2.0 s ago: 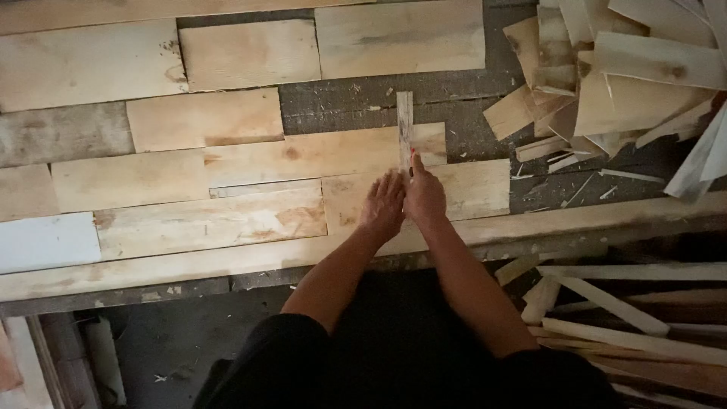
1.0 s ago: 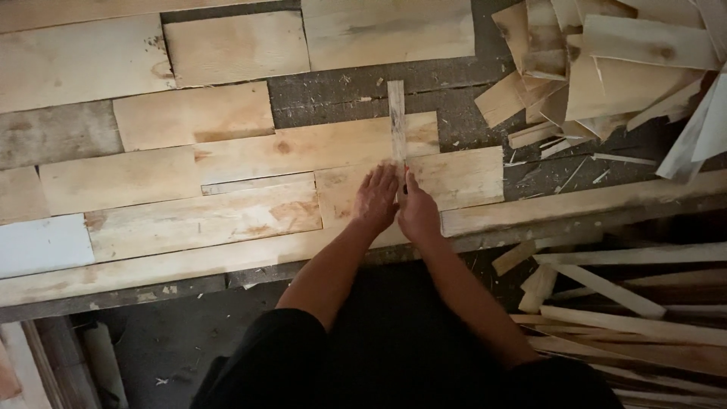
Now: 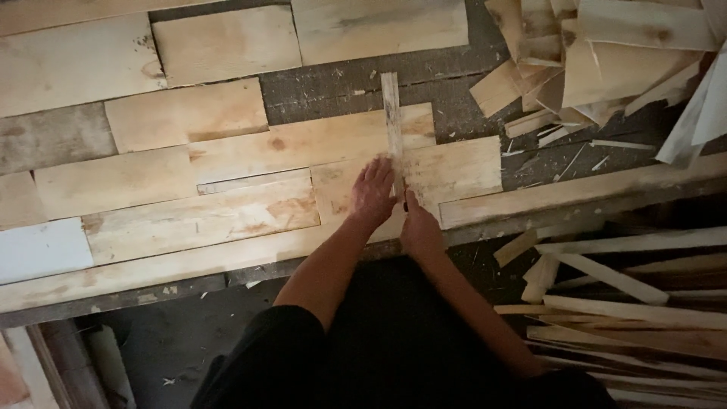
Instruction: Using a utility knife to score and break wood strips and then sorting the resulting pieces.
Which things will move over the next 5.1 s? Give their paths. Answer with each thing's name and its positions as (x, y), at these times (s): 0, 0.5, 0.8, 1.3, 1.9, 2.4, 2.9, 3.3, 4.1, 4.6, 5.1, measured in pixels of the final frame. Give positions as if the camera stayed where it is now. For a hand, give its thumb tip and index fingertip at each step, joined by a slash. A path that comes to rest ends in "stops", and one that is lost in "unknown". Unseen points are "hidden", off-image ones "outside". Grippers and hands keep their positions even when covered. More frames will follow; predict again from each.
red utility knife: (406, 200) (408, 211) (409, 218) (423, 194) (401, 133) (400, 146) (409, 190) (402, 124) (402, 166) (419, 179) (448, 162)
thin wood offcut strip: hidden hidden hidden hidden hidden hidden hidden hidden hidden (403, 175) (441, 158)
left hand: (397, 199)/(390, 166) (396, 200)/(391, 168) (397, 200)/(391, 167) (395, 200)/(392, 172) (394, 200)/(391, 167) (395, 200)/(390, 165) (395, 200)/(390, 167) (394, 198)/(391, 170) (391, 203)/(389, 171) (394, 203)/(389, 172) (379, 186)/(391, 171)
right hand: (407, 219)/(412, 188) (412, 233)/(413, 202) (412, 241)/(416, 210) (422, 220)/(432, 184) (396, 157)/(408, 119) (396, 165)/(407, 133) (410, 208)/(411, 178) (403, 150)/(410, 114) (405, 181)/(407, 152) (417, 194)/(424, 183) (442, 179)/(452, 173)

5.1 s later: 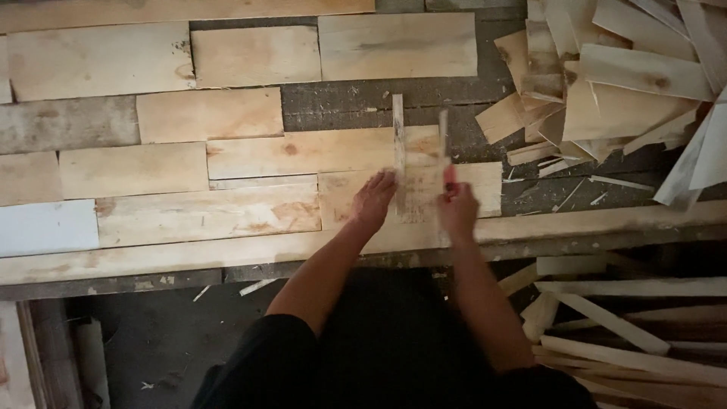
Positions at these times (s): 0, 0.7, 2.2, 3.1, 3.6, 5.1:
red utility knife: (450, 180) (583, 142) (434, 182) (411, 183) (418, 184) (383, 127)
narrow grey-streaked wood strip: (400, 156) (400, 155) (409, 159) (384, 159) stops
thin wood offcut strip: (443, 170) hidden (624, 158) stops
left hand: (382, 198)/(395, 184) (384, 197)/(395, 181) (368, 197)/(372, 177) (378, 185)/(380, 181) (376, 187)/(378, 186) (386, 212)/(377, 160)
right hand: (443, 194)/(453, 190) (567, 149)/(585, 142) (416, 197)/(425, 199) (393, 202)/(405, 201) (403, 200)/(410, 197) (384, 148)/(389, 114)

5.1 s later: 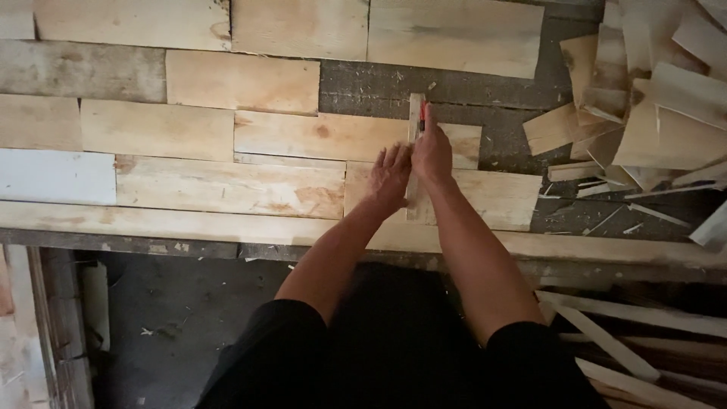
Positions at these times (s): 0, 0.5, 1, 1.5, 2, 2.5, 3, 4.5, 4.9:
red utility knife: (423, 116) (421, 116) (422, 118) (419, 129) (421, 137) (419, 145) (420, 155) (421, 180) (421, 189)
right hand: (419, 138)/(432, 103) (416, 138)/(431, 99) (416, 143)/(427, 104) (414, 151)/(425, 117) (418, 156)/(428, 128) (416, 165)/(428, 136) (416, 175)/(426, 141) (421, 203)/(429, 171) (421, 210)/(427, 180)

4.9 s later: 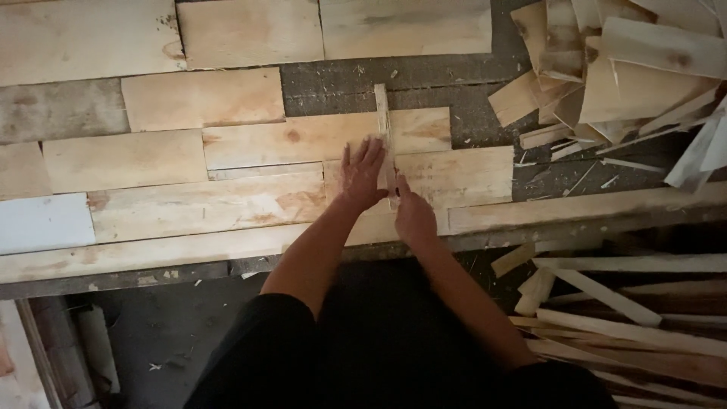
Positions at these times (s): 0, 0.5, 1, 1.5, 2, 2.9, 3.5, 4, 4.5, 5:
red utility knife: (398, 184) (398, 189) (400, 199) (402, 209) (406, 221) (424, 148) (427, 146) (422, 158) (431, 149) (493, 129)
thin wood sliver: hidden hidden hidden hidden hidden (392, 148) (396, 135) (344, 195) (300, 244) (256, 295)
left hand: (390, 195)/(382, 147) (388, 195)/(381, 144) (388, 191)/(381, 143) (388, 190)/(382, 142) (386, 190)/(381, 143) (377, 173)/(369, 163) (387, 186)/(374, 182) (376, 166)/(370, 161) (284, 196)/(292, 193) (229, 305)/(231, 316)
right hand: (401, 204)/(403, 174) (405, 211)/(404, 181) (404, 219)/(404, 190) (406, 232)/(407, 201) (407, 242)/(411, 215) (405, 177)/(407, 171) (408, 169)/(417, 162) (396, 190)/(408, 185) (405, 181)/(414, 165) (479, 157)/(482, 149)

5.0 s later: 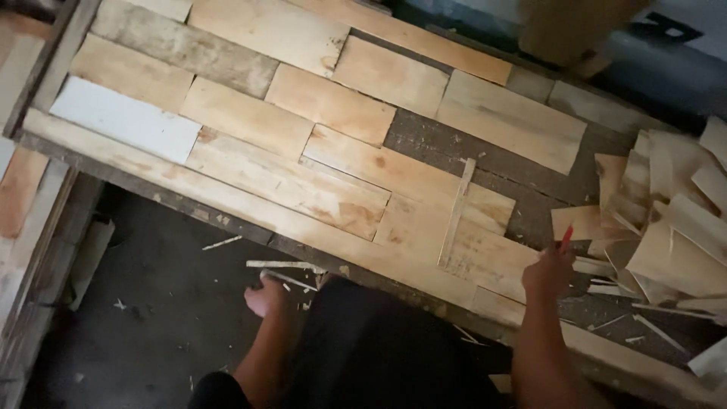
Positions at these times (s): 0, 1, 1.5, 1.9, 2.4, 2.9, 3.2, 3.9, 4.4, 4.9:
red utility knife: (565, 241) (551, 250) stops
narrow grey-streaked wood strip: (457, 212) (475, 218) (436, 190) (409, 126) (400, 75) (394, 80) (392, 80) (401, 85) stops
thin wood sliver: (289, 279) (287, 260) hidden hidden hidden hidden hidden hidden hidden hidden
left hand: (263, 276)/(256, 287) (364, 211)/(361, 203) (405, 179)/(403, 169) (392, 98)/(389, 102) (344, 62)/(349, 44) (350, 61)/(354, 45) (349, 63)/(354, 48) (352, 65)/(353, 47) stops
right hand: (543, 258)/(547, 252) (447, 232)/(465, 228) (448, 211)/(448, 199) (427, 122)/(429, 114) (420, 64)/(421, 53) (417, 64)/(416, 55) (415, 66)/(416, 55) (450, 84)/(455, 81) (453, 87)/(456, 86) (445, 105)/(451, 107)

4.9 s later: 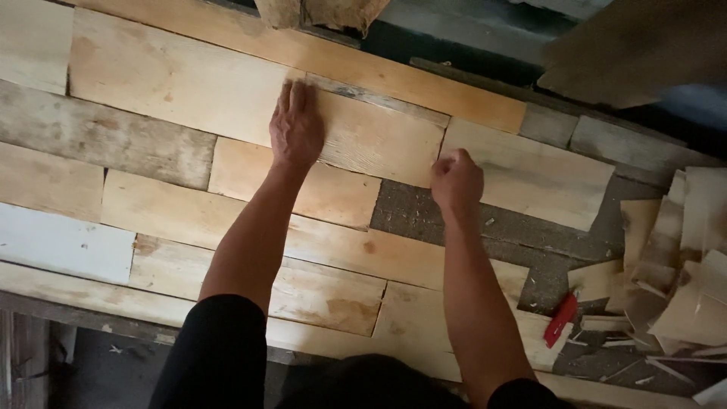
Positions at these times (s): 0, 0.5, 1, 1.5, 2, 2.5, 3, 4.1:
left hand: (313, 112)/(308, 83) (314, 114)/(308, 82) (315, 115)/(307, 82) (313, 114)/(308, 82) (314, 113)/(307, 82) (302, 112)/(301, 80) (370, 129)/(345, 77) (369, 124)/(344, 72)
right hand: (440, 160)/(448, 159) (428, 169)/(439, 169) (442, 137)/(450, 139) (440, 122)/(448, 126) (442, 125)/(450, 127) (449, 149)/(464, 124) (415, 144)/(441, 104) (449, 269)/(473, 248)

